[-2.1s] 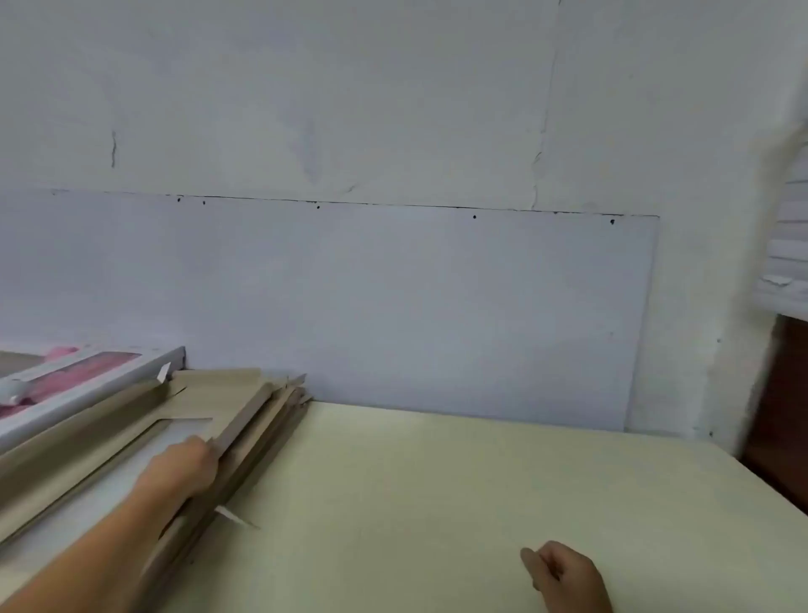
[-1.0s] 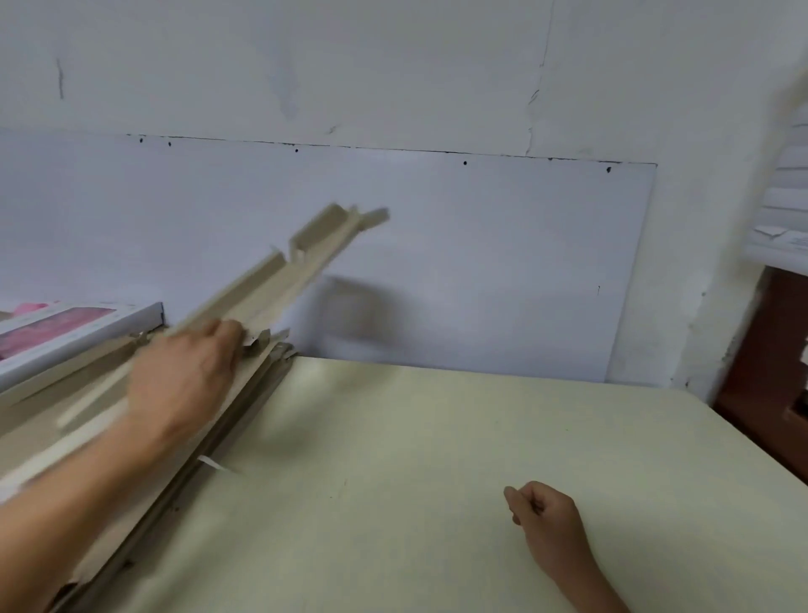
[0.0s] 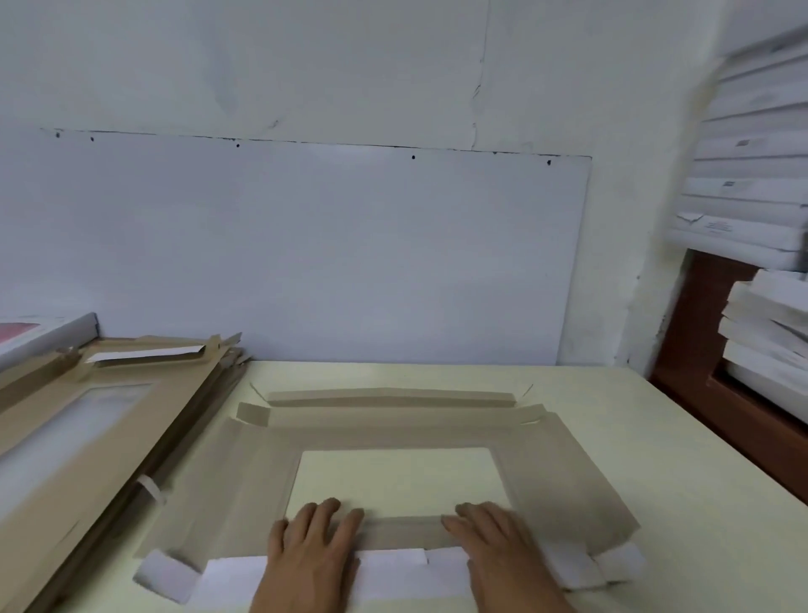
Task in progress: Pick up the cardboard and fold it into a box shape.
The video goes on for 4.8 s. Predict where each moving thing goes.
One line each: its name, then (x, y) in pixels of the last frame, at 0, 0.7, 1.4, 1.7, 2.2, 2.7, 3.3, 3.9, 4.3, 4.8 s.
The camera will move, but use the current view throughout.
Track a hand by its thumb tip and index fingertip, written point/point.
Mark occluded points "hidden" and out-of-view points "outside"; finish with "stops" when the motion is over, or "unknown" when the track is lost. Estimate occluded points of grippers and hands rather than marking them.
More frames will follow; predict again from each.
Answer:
windowed cardboard box blank: (398, 482) (397, 479) (399, 489) (399, 488) (419, 493) (411, 504) (380, 500) (442, 486) (464, 484) (464, 480)
left hand: (357, 575)/(358, 527) (288, 585)/(295, 558) (395, 547)/(395, 493) (306, 547)/(290, 478) (380, 600)/(407, 562) (316, 575)/(301, 610) (265, 479)/(317, 448) (385, 612)/outside (334, 573)/(322, 489) (342, 519)/(338, 513)
right hand: outside/(443, 557) (505, 567)/(518, 498) (392, 543)/(402, 496) (491, 538)/(504, 489) (532, 583)/(535, 496) (444, 590)/outside (475, 559)/(487, 559) outside/(392, 573) (459, 587)/(475, 531) outside/(541, 593)

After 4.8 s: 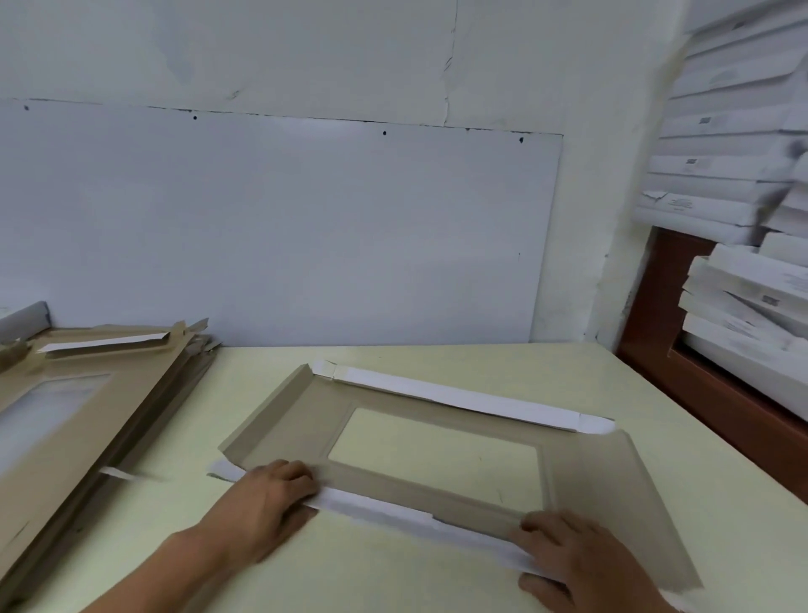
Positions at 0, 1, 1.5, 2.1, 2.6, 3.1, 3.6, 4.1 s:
windowed cardboard box blank: (439, 456) (406, 477) (404, 481) (398, 446) stops
left hand: (318, 501)/(315, 495) (291, 551)/(279, 472) (267, 566)/(277, 498) outside (343, 597)/(357, 594) outside (356, 561)/(357, 566) outside/(349, 583)
right hand: outside/(514, 558) (497, 536)/(505, 477) (522, 581)/(559, 577) (328, 563)/(326, 563) outside/(441, 558) (450, 594)/outside outside/(448, 596) (403, 572)/(438, 544)

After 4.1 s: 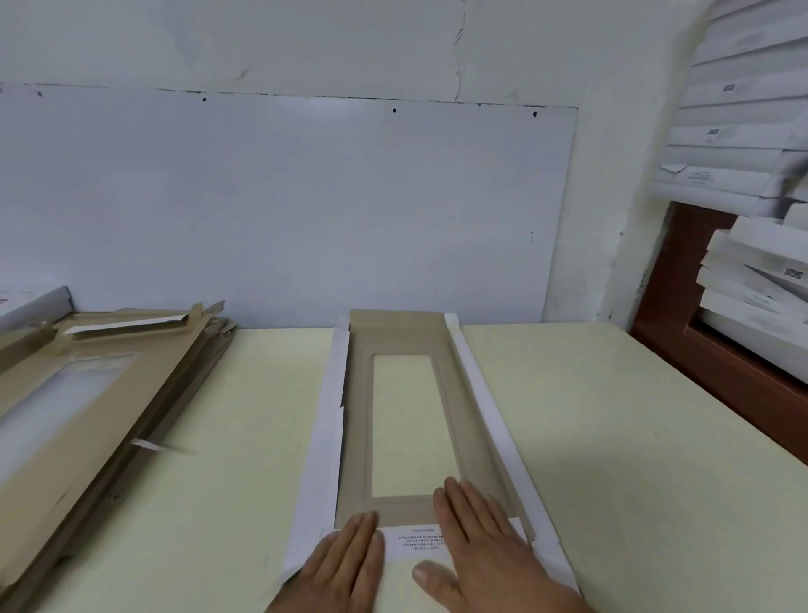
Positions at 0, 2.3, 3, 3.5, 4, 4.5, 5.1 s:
windowed cardboard box blank: (410, 420) (388, 434) (380, 416) stops
left hand: (380, 573)/(371, 546) outside (397, 572)/(367, 571) (325, 585)/(325, 607) (367, 540)/(375, 539) (388, 543)/(324, 530) (300, 481)/(297, 498)
right hand: (423, 536)/(454, 512) (402, 500)/(404, 503) (430, 568)/(406, 549) outside/(428, 603) (392, 523)/(371, 480) (412, 555)/(443, 467) (523, 477)/(500, 472)

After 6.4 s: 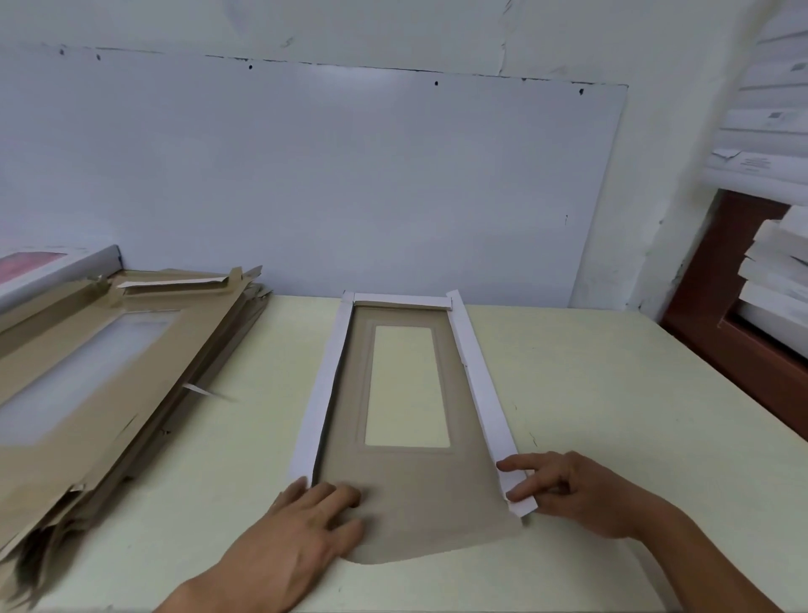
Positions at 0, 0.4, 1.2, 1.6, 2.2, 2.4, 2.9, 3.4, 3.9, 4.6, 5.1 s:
left hand: (332, 546)/(340, 556) (304, 534)/(332, 547) (267, 489)/(289, 432) (286, 503)/(308, 499) (296, 484)/(295, 496) (284, 486)/(293, 486) (295, 470)/(297, 482) (333, 472)/(318, 476) (333, 543)/(349, 464) (336, 450)/(312, 472) (330, 445)/(335, 443)
right hand: (530, 497)/(506, 500) (515, 523)/(487, 500) (506, 489)/(526, 505) (505, 478)/(487, 480) (516, 502)/(474, 453) (492, 512)/(464, 483) (494, 528)/(462, 524) (496, 494)/(474, 485) (490, 483)/(492, 488) (492, 469)/(507, 491) (465, 467)/(472, 474)

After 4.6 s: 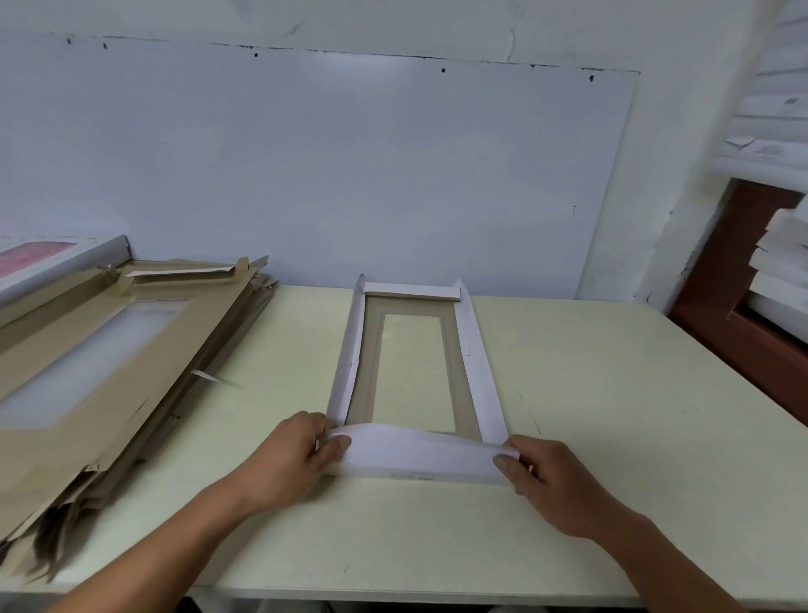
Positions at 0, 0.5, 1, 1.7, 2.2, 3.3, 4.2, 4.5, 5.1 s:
windowed cardboard box blank: (413, 369) (411, 366) (420, 374) (421, 411) (452, 402) (456, 402) stops
left hand: (343, 436)/(319, 457) (337, 431)/(341, 429) (380, 491)/(404, 483) (304, 423)/(347, 400) (445, 503)/(463, 481) (387, 563)/(389, 562) (402, 516)/(399, 517) (396, 518)/(395, 520) (420, 589)/(412, 494)
right hand: (497, 456)/(511, 478) (470, 454)/(477, 461) (441, 520)/(458, 505) (453, 468)/(474, 479) (386, 403)/(398, 395) outside/(484, 591) (569, 496)/(576, 478) (606, 547)/(591, 547) (652, 585)/(588, 542)

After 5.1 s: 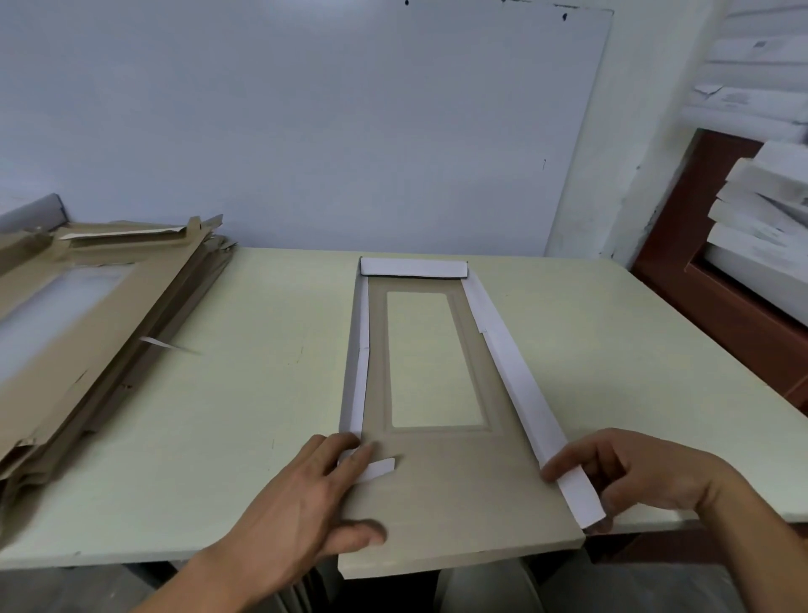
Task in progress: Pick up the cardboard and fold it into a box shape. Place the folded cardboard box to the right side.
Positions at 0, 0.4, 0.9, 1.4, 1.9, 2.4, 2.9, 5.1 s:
windowed cardboard box blank: (428, 354) (426, 353) (416, 351) (419, 351) (419, 351) (420, 350) (417, 349) (668, 336)
windowed cardboard box blank: (47, 320) (47, 320) (47, 320) (47, 320) (47, 320) (47, 320) (47, 320) (93, 286)
left hand: (387, 536)/(379, 449) (384, 542)/(378, 451) (370, 486)/(383, 453) (342, 490)/(388, 470) (362, 487)/(394, 478) (375, 427)/(377, 410) (383, 441)/(368, 456) (134, 343)/(138, 347)
right hand: (605, 516)/(548, 482) (559, 463)/(550, 476) (531, 453)/(536, 459) (546, 459)/(519, 449) (533, 473)/(511, 450) (519, 425)/(515, 413) (487, 472)/(487, 470) (593, 434)/(588, 392)

